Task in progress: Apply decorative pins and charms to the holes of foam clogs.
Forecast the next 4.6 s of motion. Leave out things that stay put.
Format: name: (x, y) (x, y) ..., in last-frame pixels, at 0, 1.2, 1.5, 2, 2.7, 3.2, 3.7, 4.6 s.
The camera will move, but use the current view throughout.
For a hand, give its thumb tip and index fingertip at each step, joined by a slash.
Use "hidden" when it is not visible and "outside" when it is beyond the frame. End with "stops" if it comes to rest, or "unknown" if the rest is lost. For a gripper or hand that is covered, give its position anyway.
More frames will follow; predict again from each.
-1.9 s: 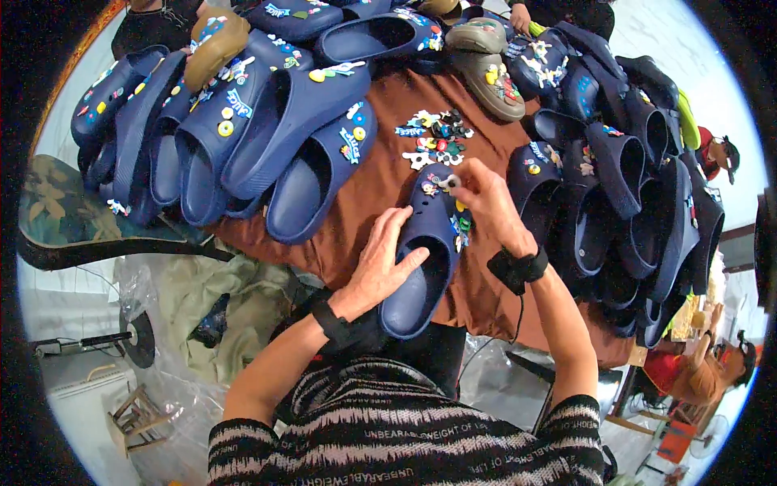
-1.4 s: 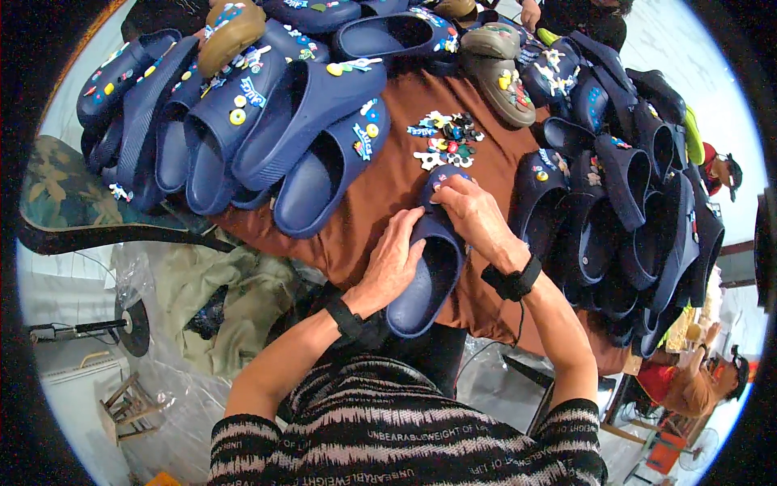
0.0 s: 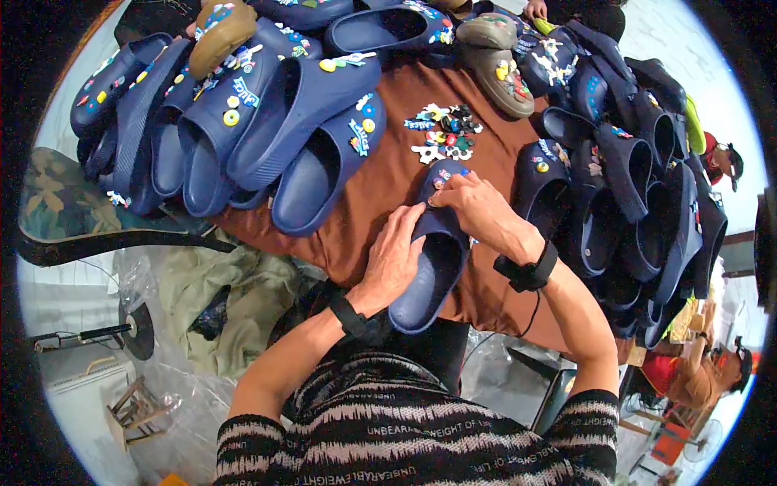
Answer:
small blue charm: hidden hidden hidden hidden hidden (480, 134) (480, 153) (429, 202)
right hand: (458, 209)/(434, 205) (437, 200)/(438, 194) (440, 202)/(441, 200) (477, 151)/(474, 145) (471, 149)/(471, 139) (483, 146)/(483, 135) (485, 153)/(477, 141) (437, 205)/(435, 195)

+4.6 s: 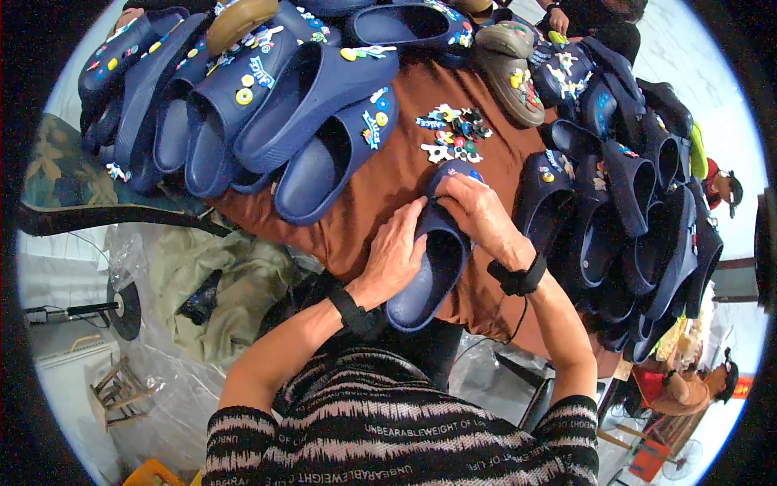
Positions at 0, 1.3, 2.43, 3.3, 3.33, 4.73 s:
left hand: (422, 237)/(418, 197) (423, 238)/(418, 195) (422, 239)/(417, 196) (427, 235)/(438, 193) (426, 235)/(441, 193) (407, 221)/(444, 194)
right hand: (443, 204)/(442, 195) (447, 208)/(439, 203) (446, 212)/(440, 207) (494, 216)/(488, 206) (495, 220)/(490, 210) (451, 190)/(454, 188)

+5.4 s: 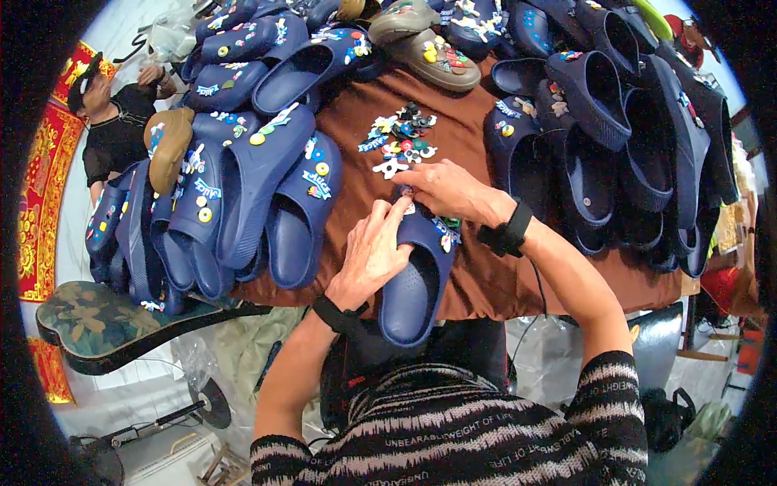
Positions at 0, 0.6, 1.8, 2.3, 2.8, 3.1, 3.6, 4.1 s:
right hand: (416, 196)/(397, 185) (420, 200)/(400, 194) (417, 199)/(409, 198) (462, 235)/(457, 224) (455, 231)/(446, 216) (450, 229)/(446, 216) (452, 239)/(450, 227) (440, 252)/(443, 241)

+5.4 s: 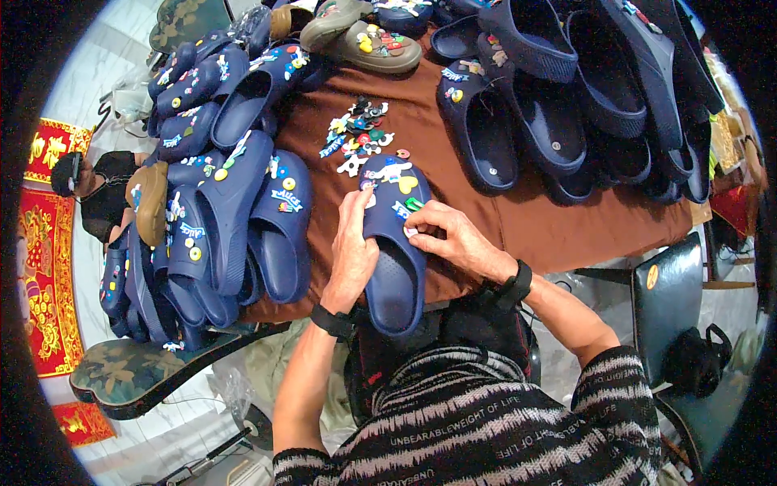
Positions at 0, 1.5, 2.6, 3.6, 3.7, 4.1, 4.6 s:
navy clog with heart charms: (396, 245) (404, 246) (644, 8) (647, 0) stops
left hand: (361, 244)/(370, 189) (399, 280)/(372, 252) (411, 282)/(412, 270) (375, 276)/(376, 264) (324, 274)/(323, 260) (224, 237)/(212, 227) (242, 224)/(235, 211)
right hand: (412, 241)/(409, 228) (438, 276)/(448, 244) unknown

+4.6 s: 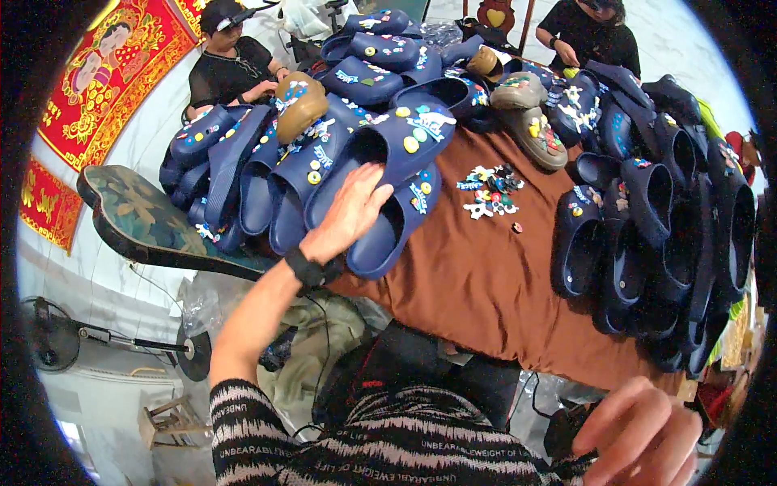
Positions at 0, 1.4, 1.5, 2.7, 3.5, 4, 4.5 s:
navy clog with round charms: (379, 164) (470, 288) (469, 288) (464, 298) stops
blue Alice lettering charm: hidden (497, 257) (497, 257) hidden (494, 250) (506, 217) (521, 209)
yellow oval charm: (410, 145) (410, 145) (410, 145) (410, 145) (410, 145) (410, 145) (438, 177)
left hand: (387, 187)/(384, 173) (483, 326)/(478, 293) (482, 328)/(478, 295) (452, 288)/(477, 260) stops

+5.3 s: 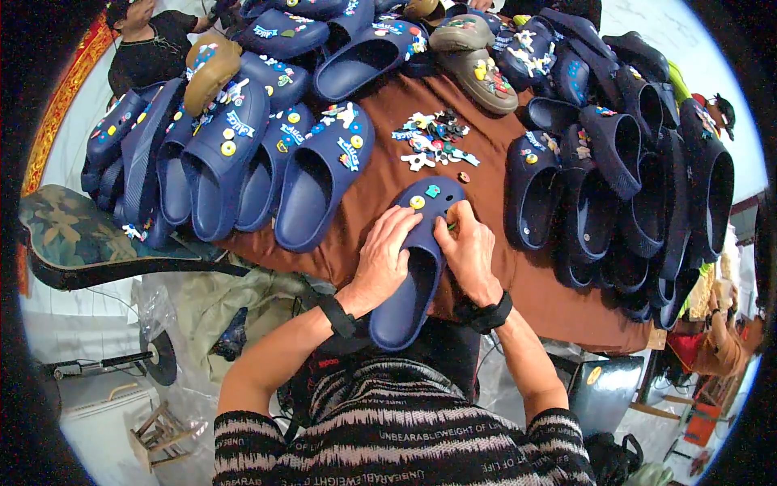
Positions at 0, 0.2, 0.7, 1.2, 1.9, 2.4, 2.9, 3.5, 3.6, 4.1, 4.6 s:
left hand: (401, 250)/(417, 216) (401, 250)/(416, 216) (399, 253)/(419, 218) (399, 252)/(418, 218) (397, 251)/(416, 218) (399, 251)/(402, 201) (400, 252)/(400, 202) (402, 251)/(399, 199) (408, 252)/(396, 199) (403, 256)/(380, 207) (401, 258)/(383, 209)
right hand: (438, 219)/(451, 222) (435, 203)/(447, 202) (442, 154)/(445, 153) (428, 193)/(436, 179) (432, 190)/(437, 185) (419, 202)/(415, 192) (411, 204)/(417, 192) (437, 146)/(434, 145) (433, 139)/(435, 141) (402, 230)/(402, 215) (402, 235)/(398, 221)

